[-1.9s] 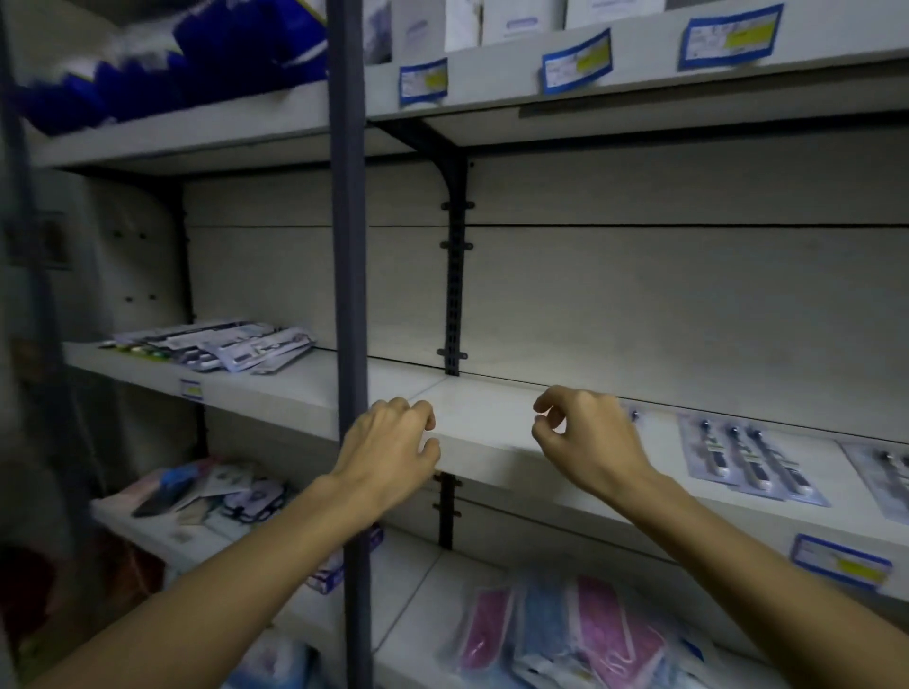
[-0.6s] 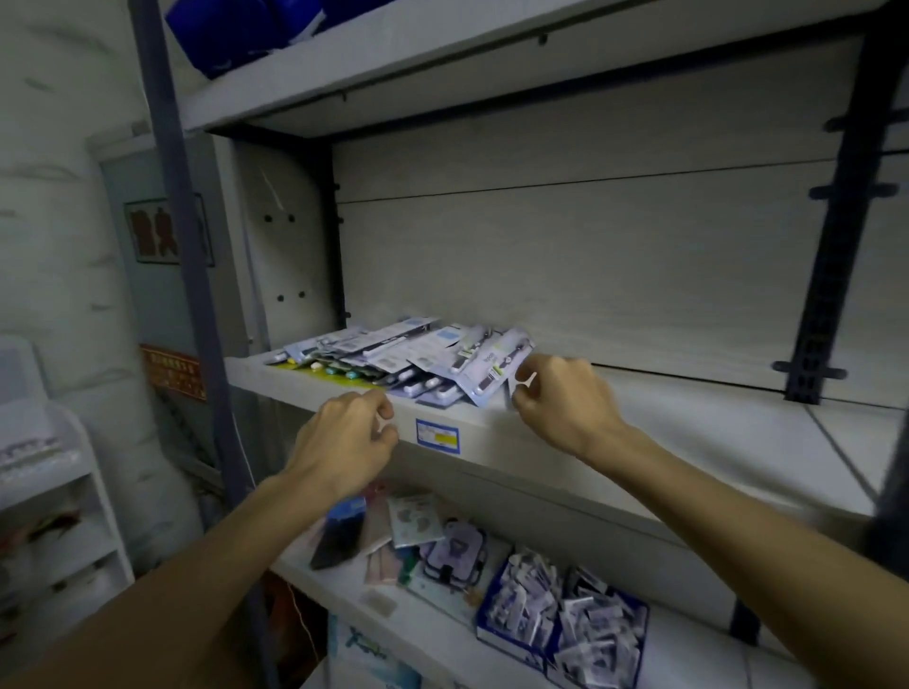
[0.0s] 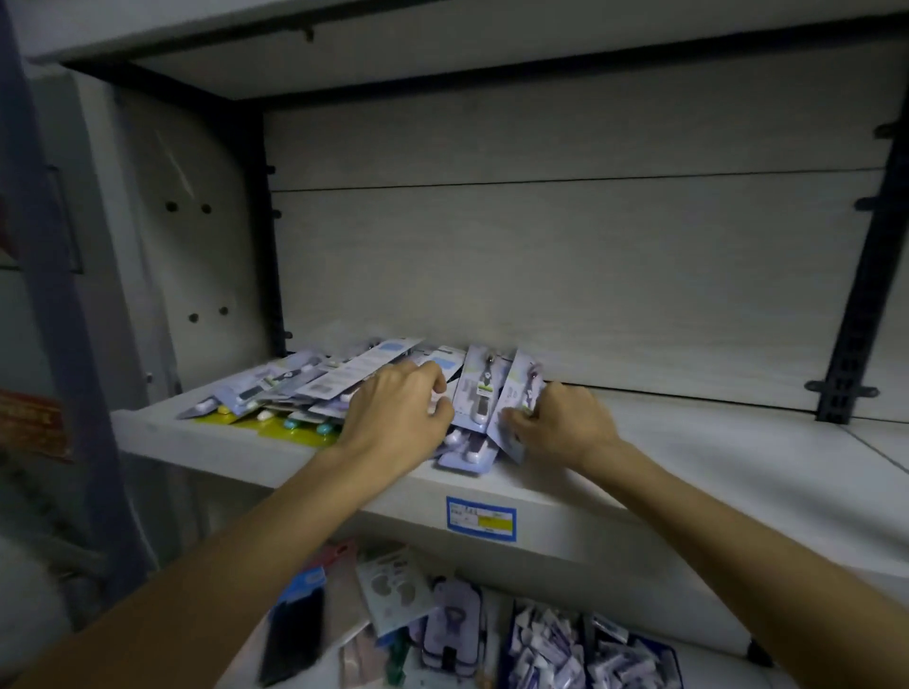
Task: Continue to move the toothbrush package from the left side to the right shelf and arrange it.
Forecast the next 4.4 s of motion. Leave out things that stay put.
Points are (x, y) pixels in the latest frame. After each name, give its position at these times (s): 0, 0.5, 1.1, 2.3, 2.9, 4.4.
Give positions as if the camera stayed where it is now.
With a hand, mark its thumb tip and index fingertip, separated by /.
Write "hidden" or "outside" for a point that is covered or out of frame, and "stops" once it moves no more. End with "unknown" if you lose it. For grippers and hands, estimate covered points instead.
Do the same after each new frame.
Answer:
pink toothbrush package: (520, 398) (513, 381) (577, 381) (643, 373) outside outside
brown toothbrush package: (481, 388) (481, 388) (498, 381) (531, 342) (769, 387) outside
left hand: (447, 385)/(444, 371) (464, 365)/(456, 364) (516, 389)/(463, 390) (513, 420)/(481, 394) (829, 547)/(722, 460) outside
right hand: (508, 404)/(545, 420) (528, 395)/(545, 421) (592, 384)/(616, 406) (612, 430)/(648, 426) outside outside

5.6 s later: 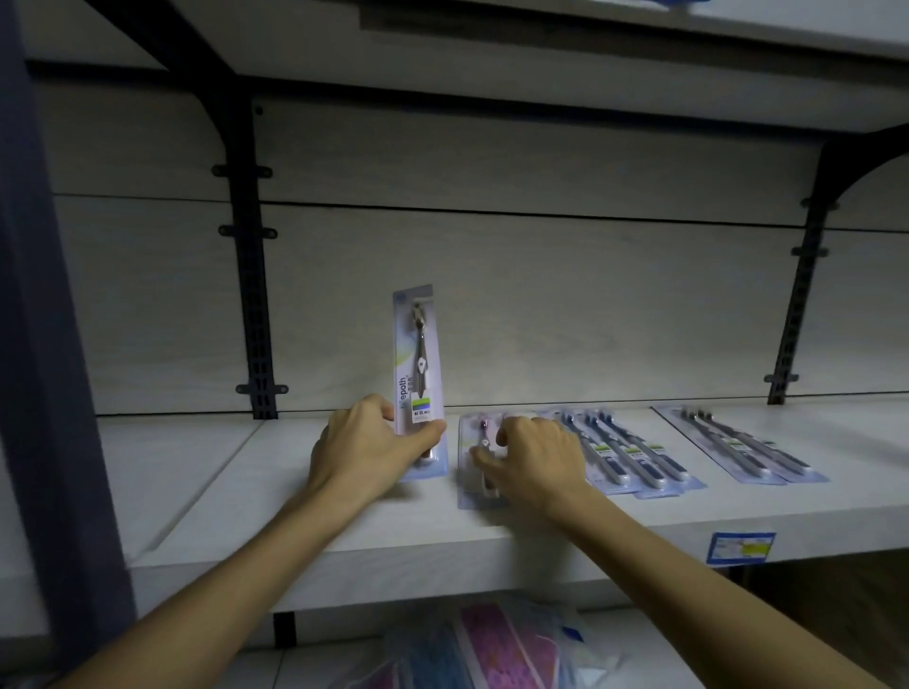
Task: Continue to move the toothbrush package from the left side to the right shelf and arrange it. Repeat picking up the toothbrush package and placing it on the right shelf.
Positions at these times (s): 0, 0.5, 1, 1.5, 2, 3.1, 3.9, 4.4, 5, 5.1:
brown toothbrush package: (419, 381) (503, 417) (708, 404) (794, 419) (773, 420) hidden hidden hidden hidden hidden
left hand: (443, 416)/(401, 422) (502, 445)/(477, 457) (694, 435)/(636, 441) (763, 441)/(727, 438) (747, 446)/(703, 436) (705, 437)/(664, 409) (85, 664)/(49, 590) outside outside outside
right hand: (480, 439)/(503, 436) (589, 444)/(604, 437) (780, 444)/(784, 444) (855, 439)/(852, 443) (839, 417)/(831, 424) (737, 424)/(727, 419) (165, 595)/(188, 540) outside outside outside

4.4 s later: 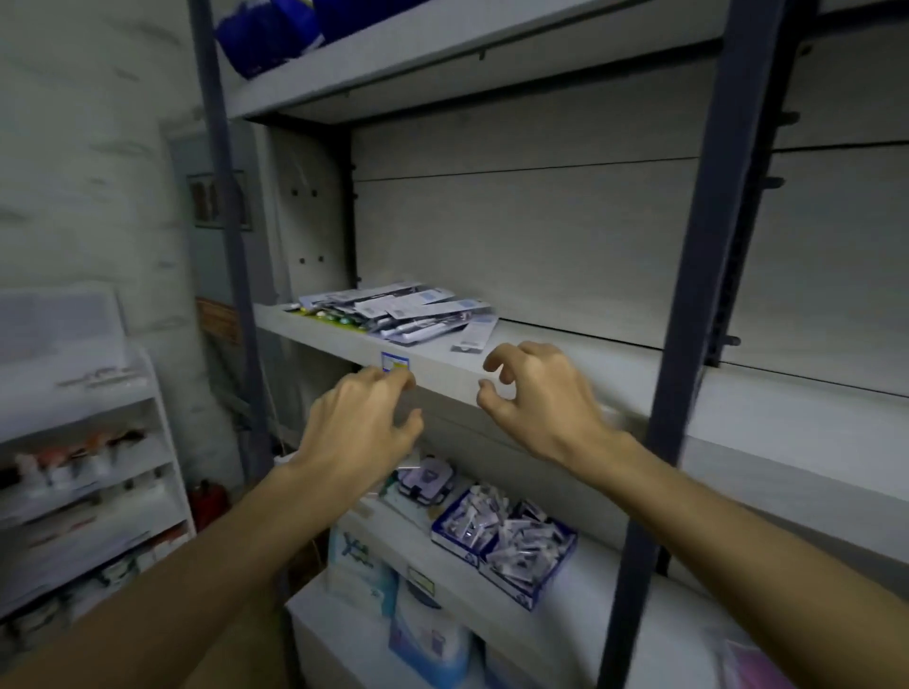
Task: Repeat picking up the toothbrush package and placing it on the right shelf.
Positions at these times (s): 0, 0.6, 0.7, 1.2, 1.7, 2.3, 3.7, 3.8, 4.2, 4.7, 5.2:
pink toothbrush package: hidden hidden hidden hidden (377, 290) (377, 281) (689, 430) (748, 449) outside outside outside
blue toothbrush package: hidden hidden hidden hidden (375, 291) (403, 279) (823, 450) outside outside outside outside
left hand: (425, 399)/(416, 370) (382, 311)/(380, 299) (376, 309)/(375, 295) (373, 314)/(374, 295) (363, 290)/(354, 291) (355, 291)/(357, 295) (631, 535)/(639, 496) (684, 553)/(701, 509) outside outside outside
right hand: (480, 373)/(485, 352) (427, 306)/(433, 300) (417, 306)/(425, 300) (372, 316)/(405, 299) (398, 300)/(415, 283) (427, 314)/(445, 302) (762, 638)/(856, 611) (860, 682)/outside outside outside outside

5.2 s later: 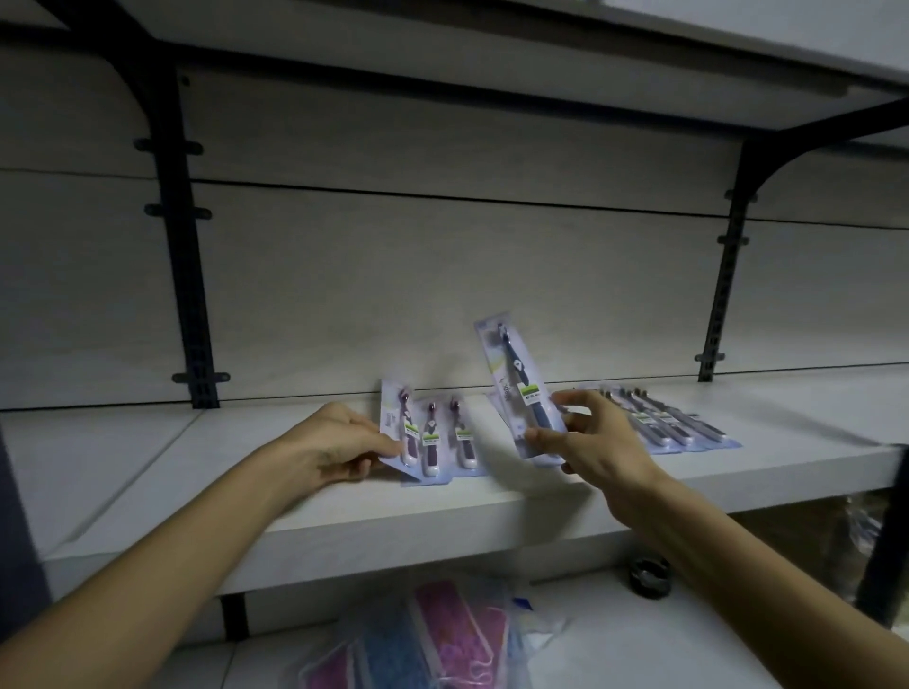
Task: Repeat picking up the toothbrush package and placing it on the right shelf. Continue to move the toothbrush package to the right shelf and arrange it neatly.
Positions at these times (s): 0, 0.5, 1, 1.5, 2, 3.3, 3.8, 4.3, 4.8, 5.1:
blue toothbrush package: (520, 388) (573, 395) (600, 405) (517, 422) (509, 428) (518, 490) hidden hidden hidden hidden
left hand: (397, 454)/(393, 452) (405, 446)/(392, 424) (463, 418)/(457, 397) (413, 410)/(413, 391) (414, 419)/(416, 400) outside unknown
right hand: (524, 435)/(550, 401) (577, 438)/(593, 404) (594, 436)/(609, 407) (517, 444)/(528, 429) (520, 439)/(528, 437) outside/(1, 597) unknown

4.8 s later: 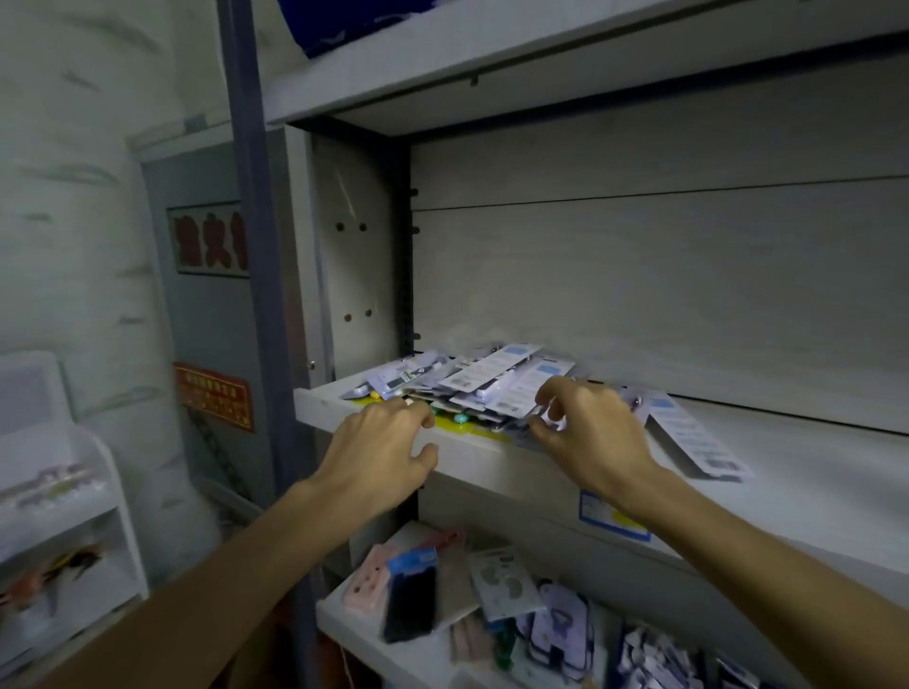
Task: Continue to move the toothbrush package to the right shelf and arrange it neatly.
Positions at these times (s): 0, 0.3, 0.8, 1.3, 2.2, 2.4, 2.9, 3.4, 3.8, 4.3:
pink toothbrush package: hidden hidden (457, 350) (449, 336) (425, 324) (443, 323) (579, 328) outside hidden hidden
brown toothbrush package: hidden hidden hidden (489, 373) (508, 364) (542, 362) (759, 387) hidden hidden hidden
left hand: (439, 437)/(436, 409) (472, 378)/(460, 363) (465, 348)/(464, 343) (431, 338)/(429, 345) (412, 341)/(416, 348) (432, 347)/(439, 358) (573, 382)/(578, 380) outside unknown
right hand: (533, 410)/(538, 394) (542, 384)/(549, 373) (526, 373)/(534, 364) (485, 365)/(510, 388) (532, 376)/(535, 390) (552, 391)/(567, 389) (751, 480)/(785, 481) unknown

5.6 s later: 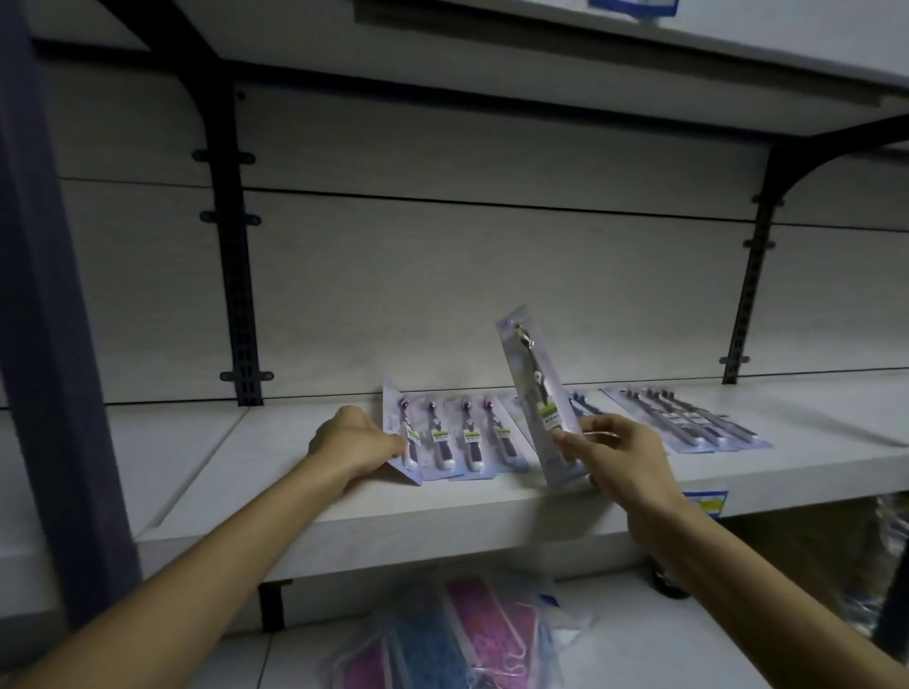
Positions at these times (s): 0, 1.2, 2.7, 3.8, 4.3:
brown toothbrush package: (540, 398) (748, 423) (652, 413) (672, 422) (672, 422)
left hand: (401, 447)/(377, 450) (600, 420)/(582, 399) (597, 378)/(586, 369) (652, 403)/(632, 389) (607, 495)/(576, 468)
right hand: (553, 429)/(565, 431) (771, 440)/(778, 437) (664, 410)/(673, 417) (713, 397)/(713, 391) (660, 462)/(644, 453)

